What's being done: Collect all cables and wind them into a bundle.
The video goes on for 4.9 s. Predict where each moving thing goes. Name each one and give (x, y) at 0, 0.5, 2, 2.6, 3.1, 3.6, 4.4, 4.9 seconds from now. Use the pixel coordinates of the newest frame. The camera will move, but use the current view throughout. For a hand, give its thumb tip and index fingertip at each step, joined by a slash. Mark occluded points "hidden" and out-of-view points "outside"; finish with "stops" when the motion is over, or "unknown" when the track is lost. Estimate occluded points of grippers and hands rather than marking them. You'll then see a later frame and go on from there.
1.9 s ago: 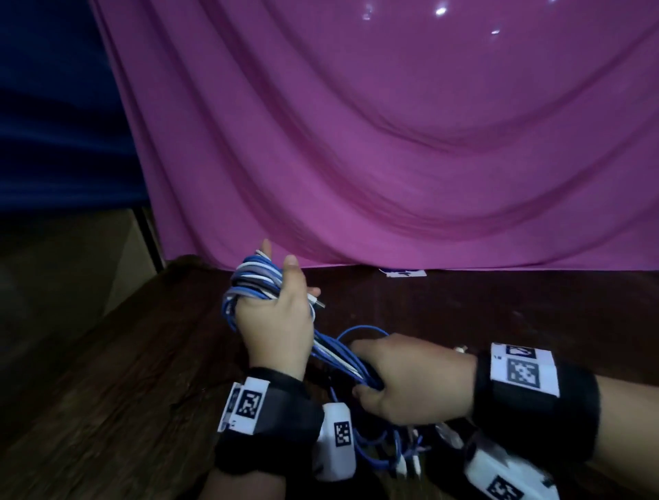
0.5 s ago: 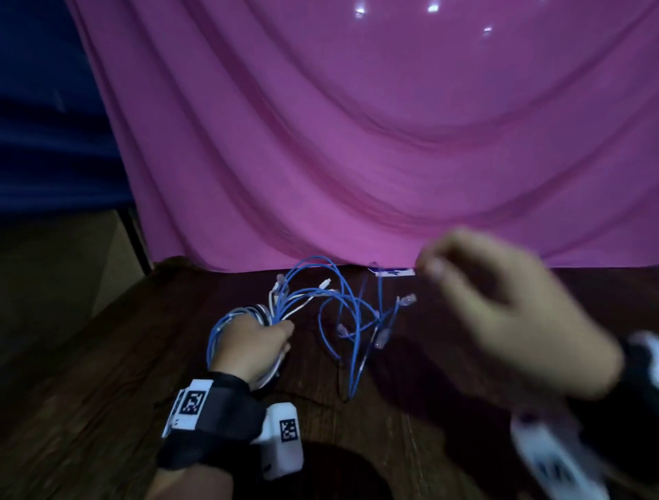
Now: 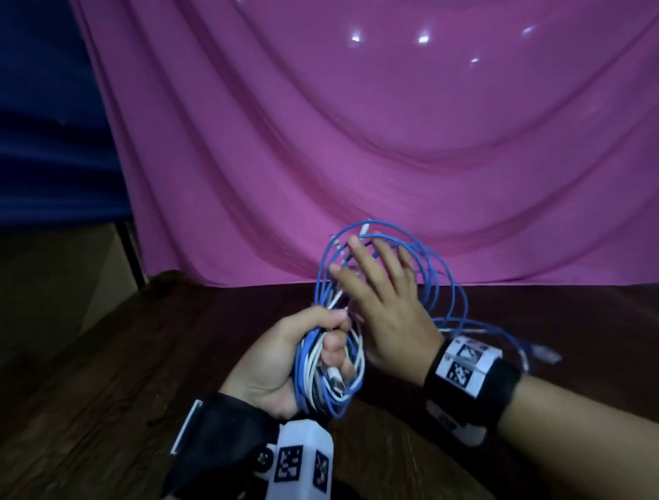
bundle of blue and white cables: (329, 345) (323, 340) (366, 366) (377, 372) (352, 341) (276, 309) (332, 353) (292, 328)
left hand: (351, 319)/(346, 326) (365, 341)/(348, 353) (365, 309)/(373, 323) (401, 374)/(385, 384) (332, 307)/(342, 326) (249, 273)/(257, 272) (322, 285)/(356, 330) (330, 332)/(327, 338)
right hand: (346, 322)/(332, 264) (377, 327)/(402, 319) (366, 287)/(343, 265) unknown

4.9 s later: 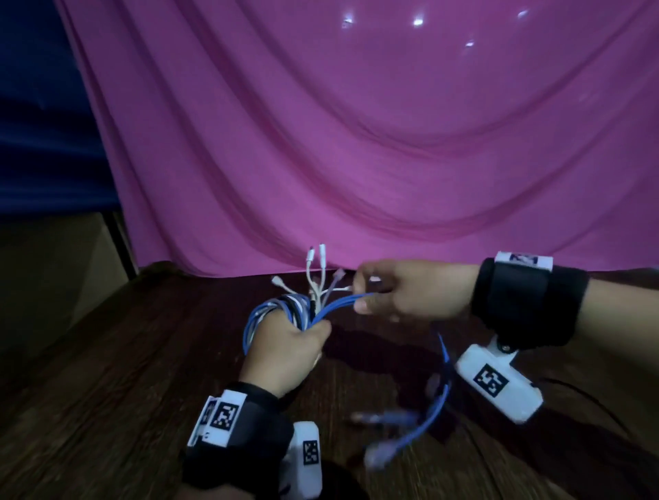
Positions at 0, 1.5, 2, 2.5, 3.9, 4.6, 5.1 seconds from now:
bundle of blue and white cables: (288, 318) (303, 314) (280, 330) (265, 320) (321, 346) (323, 361) (313, 350)
left hand: (326, 321)/(323, 328) (310, 296)/(305, 306) (308, 311)/(304, 325) (329, 325)/(316, 320) (341, 335)/(335, 344) (341, 320)/(334, 342) (336, 330)/(323, 351)
right hand: (352, 303)/(363, 301) (380, 278)/(383, 295) (349, 346)/(340, 183) (289, 349)/(267, 277) (379, 273)/(363, 247) (325, 338)/(332, 313) (329, 335)/(347, 311)

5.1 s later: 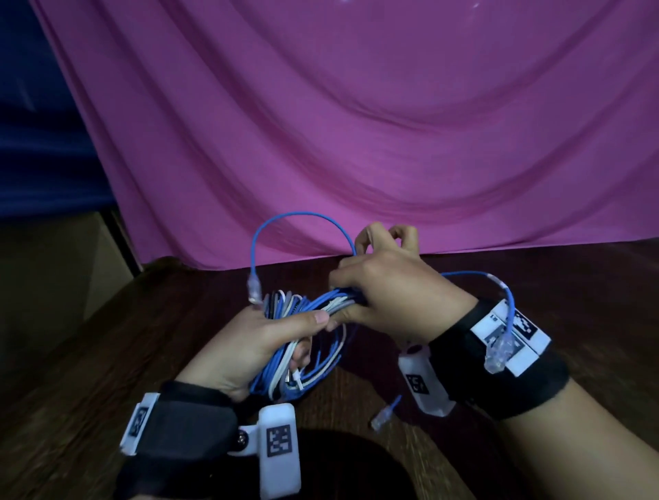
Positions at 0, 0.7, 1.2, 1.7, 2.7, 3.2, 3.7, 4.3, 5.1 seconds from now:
bundle of blue and white cables: (304, 342) (301, 343) (316, 352) (341, 356) (347, 348) (348, 341) (319, 303) (276, 288) (254, 293)
left hand: (326, 320)/(314, 342) (313, 312)/(310, 329) (332, 314)/(332, 338) (352, 340)/(361, 355) (336, 314)/(347, 315) (344, 324)/(347, 299) (309, 292)/(311, 297) (264, 284)/(264, 291) (237, 290)/(233, 291)
right hand: (321, 326)/(341, 299) (322, 309)/(311, 280) (336, 316)/(339, 302) (335, 303)/(309, 299) (328, 304)/(316, 288) (324, 304)/(318, 291) (325, 286)/(312, 264) (309, 274)/(297, 285) (332, 287)/(331, 291)

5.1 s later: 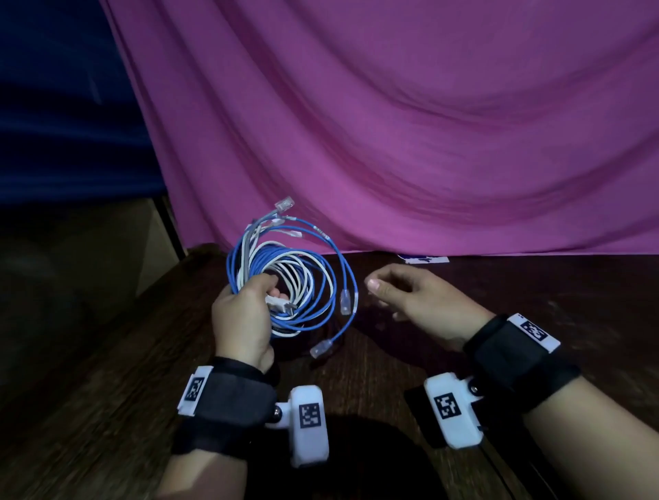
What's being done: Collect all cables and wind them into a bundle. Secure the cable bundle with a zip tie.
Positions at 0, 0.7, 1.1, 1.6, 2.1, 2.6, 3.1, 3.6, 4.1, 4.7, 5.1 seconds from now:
bundle of blue and white cables: (288, 283) (163, 263) (225, 251) (203, 260) (216, 264) (275, 291) (297, 295) (316, 305) (324, 306) (347, 302) (356, 333)
black zip tie: hidden hidden hidden hidden hidden (397, 312) (363, 304) (478, 220) (424, 268) (377, 313) (405, 288)
left hand: (272, 280)/(269, 281) (151, 273)/(150, 268) (221, 251)/(220, 252) (203, 258)/(204, 256) (211, 263)/(211, 261) (256, 282)/(260, 281) (276, 288)/(276, 289) (296, 299)/(294, 299) (308, 299)/(306, 301) (337, 299)/(326, 290) (351, 313)/(330, 291)
right hand: (366, 283)/(364, 287) (245, 336)/(228, 323) unknown

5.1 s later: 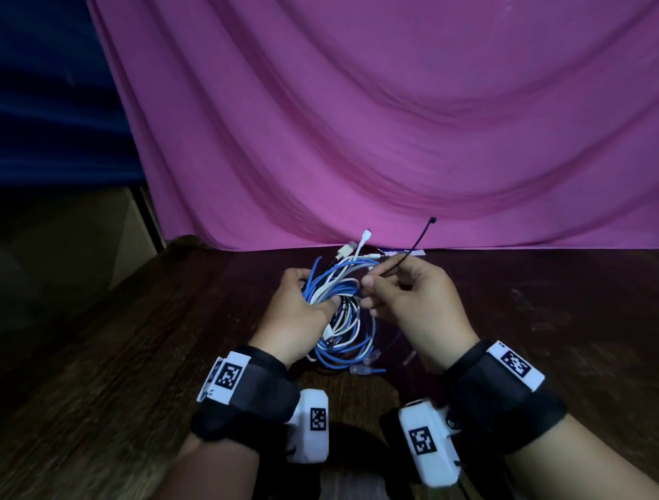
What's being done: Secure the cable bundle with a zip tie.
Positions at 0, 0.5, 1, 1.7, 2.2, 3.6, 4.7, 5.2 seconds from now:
bundle of blue and white cables: (340, 314) (336, 329) (382, 337) (376, 345) (378, 351) (374, 357) (374, 357) (379, 357)
black zip tie: (386, 271) (385, 253) (393, 245) (384, 254) (386, 257) (351, 280) (364, 283) (379, 269)
left hand: (335, 297)/(315, 277) (327, 316)/(321, 293) (422, 334)/(392, 296) (371, 288)/(373, 295) (370, 289)/(373, 290) (351, 284)/(356, 288) (361, 291)/(369, 282) (367, 295)/(370, 301)
right hand: (367, 281)/(370, 282) (367, 267)/(369, 270) (381, 261)/(382, 264) (371, 273)/(381, 269) (382, 275)/(391, 229) (363, 285)/(375, 291) (369, 276)/(370, 273) (397, 247)/(398, 249)

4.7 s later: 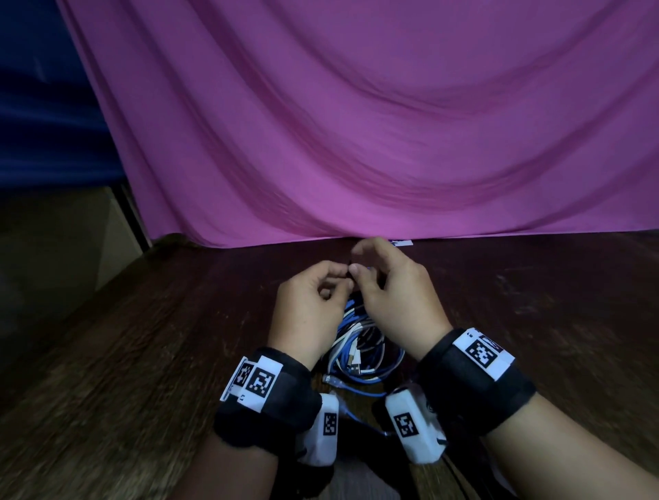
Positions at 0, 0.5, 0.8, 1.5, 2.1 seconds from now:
bundle of blue and white cables: (362, 347) (366, 346) (371, 346) (376, 303) (344, 295)
black zip tie: (349, 273) (363, 259) (368, 269) (379, 256) (294, 254)
left hand: (347, 282)/(354, 273) (353, 286)/(356, 291) (357, 291)/(357, 291) (363, 278)/(350, 292) (304, 247)/(315, 262)
right hand: (353, 266)/(355, 264) (379, 236)/(381, 238) (388, 213)/(390, 216) (394, 200)/(395, 201) (398, 198)/(401, 195)

